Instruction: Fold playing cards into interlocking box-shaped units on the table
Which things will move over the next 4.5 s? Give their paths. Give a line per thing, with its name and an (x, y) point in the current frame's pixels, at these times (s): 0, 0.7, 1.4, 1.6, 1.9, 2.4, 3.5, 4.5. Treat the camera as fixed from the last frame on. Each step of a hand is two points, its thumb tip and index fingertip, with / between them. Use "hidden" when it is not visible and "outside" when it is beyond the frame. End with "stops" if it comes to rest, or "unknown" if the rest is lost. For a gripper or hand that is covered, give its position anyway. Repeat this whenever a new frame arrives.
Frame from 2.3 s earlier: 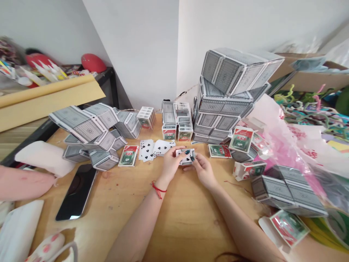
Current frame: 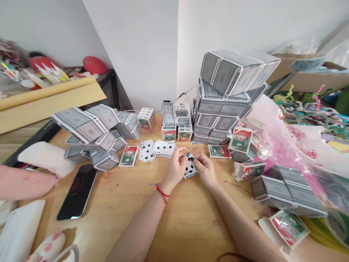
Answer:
left hand: (187, 156)/(188, 150) (180, 160)/(183, 159) (181, 160)/(184, 158) (181, 159)/(184, 158) (181, 160)/(184, 159) (182, 160)/(185, 159) (185, 158)/(181, 164) (186, 156)/(184, 163)
right hand: (193, 159)/(192, 161) (194, 161)/(193, 161) (195, 161)/(192, 159) (194, 161)/(192, 159) (193, 161)/(192, 160) (194, 162)/(192, 160) (194, 163)/(193, 163) (189, 163)/(186, 170)

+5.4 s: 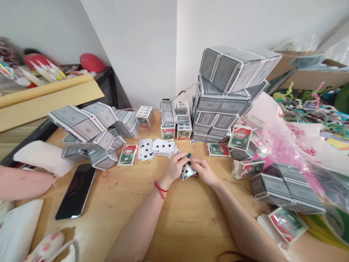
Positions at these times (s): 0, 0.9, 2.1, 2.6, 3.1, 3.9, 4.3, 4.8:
folded black-suit playing cards: (188, 169) (186, 168) (190, 164) (188, 163) (190, 162) (195, 163) (197, 165) (199, 164)
left hand: (191, 156)/(184, 165) (188, 154)/(181, 163) (188, 154)/(187, 161) (185, 153)/(186, 161) (185, 151)/(183, 160) (194, 158)/(190, 167) (196, 161)/(192, 170) (196, 162)/(192, 170)
right hand: (189, 163)/(194, 173) (187, 162)/(190, 170) (193, 156)/(193, 165) (189, 160)/(191, 170) (195, 156)/(195, 162) (195, 157)/(196, 159) (197, 156)/(196, 159) (201, 152)/(199, 158)

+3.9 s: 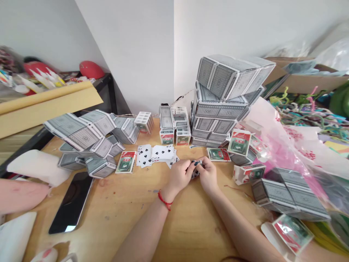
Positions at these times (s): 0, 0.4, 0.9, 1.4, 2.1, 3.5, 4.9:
folded black-suit playing cards: (196, 170) (197, 171) (199, 170) (191, 163) (188, 162) (196, 164) (188, 161)
left hand: (194, 165)/(190, 173) (196, 167)/(193, 177) (196, 169)/(193, 177) (188, 161)/(188, 156) (181, 157)/(182, 154) (188, 163)/(188, 170) (182, 153)/(180, 163)
right hand: (195, 163)/(196, 165) (197, 162)/(196, 165) (201, 158)/(199, 163) (196, 159)/(193, 158) (195, 160)/(195, 160) (194, 159)/(195, 161) (193, 162)/(193, 161)

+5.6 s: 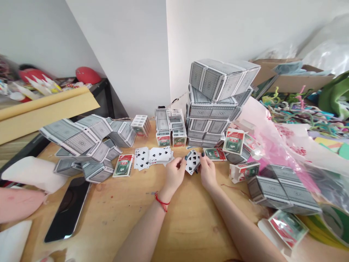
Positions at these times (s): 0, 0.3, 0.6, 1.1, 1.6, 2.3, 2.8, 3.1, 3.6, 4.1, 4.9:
folded black-suit playing cards: (192, 162) (188, 162) (187, 163) (185, 168) (184, 169) (190, 169) (192, 172) (191, 168) (189, 164) (188, 169) (192, 166)
left hand: (185, 160)/(186, 167) (182, 158)/(183, 164) (182, 159)/(182, 167) (186, 161)/(184, 165) (180, 159)/(181, 166) (184, 163)/(185, 172) (189, 167)/(189, 175) (183, 162)/(184, 171) (186, 162)/(186, 157) (186, 161)/(184, 163) (184, 162)/(185, 167)
right hand: (202, 155)/(195, 159) (195, 157)/(193, 164) (191, 158)/(188, 159) (187, 166)/(189, 173) (186, 168)/(181, 173) (188, 162)/(189, 167) (194, 158)/(193, 167) (194, 158)/(191, 161) (193, 160)/(191, 159) (190, 164)/(188, 165) (190, 161)/(191, 164)

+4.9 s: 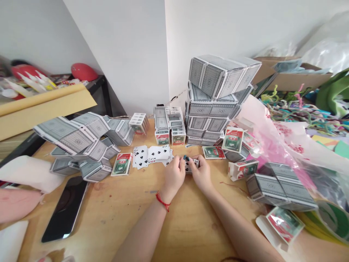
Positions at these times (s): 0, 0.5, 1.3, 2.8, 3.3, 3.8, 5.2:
folded black-suit playing cards: (191, 164) (190, 164) (185, 160) (187, 162) (178, 153) (185, 158) (189, 159)
left hand: (183, 160)/(184, 165) (186, 161)/(188, 155) (177, 157)/(177, 155) (184, 159)/(188, 158) (176, 152)/(179, 150) (187, 163)/(182, 159) (188, 166)/(187, 164)
right hand: (189, 159)/(190, 162) (197, 154)/(195, 162) (185, 166)/(184, 159) (196, 155)/(192, 154) (191, 160)/(186, 163) (191, 158)/(189, 158) (193, 160)/(187, 156)

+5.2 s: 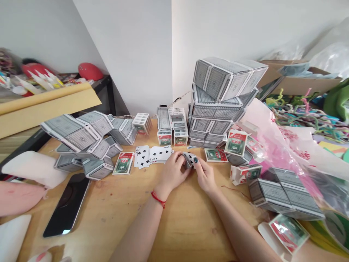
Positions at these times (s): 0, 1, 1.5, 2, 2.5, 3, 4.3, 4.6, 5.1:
folded black-suit playing cards: (190, 160) (192, 160) (190, 159) (191, 163) (198, 156) (189, 162) (188, 159) (188, 160) (190, 161)
left hand: (190, 168)/(189, 166) (190, 168)/(193, 167) (190, 167)/(192, 163) (191, 168)/(193, 168) (183, 159)/(183, 156) (185, 162)/(185, 155) (186, 165)/(188, 152) (186, 165)/(189, 154) (186, 166)/(192, 155)
right hand: (195, 162)/(189, 158) (196, 159)/(193, 150) (193, 160)/(190, 151) (192, 163)/(189, 158) (192, 161)/(198, 152) (186, 171)/(191, 153) (192, 159)/(186, 159) (191, 160)/(187, 162) (194, 160)/(191, 163)

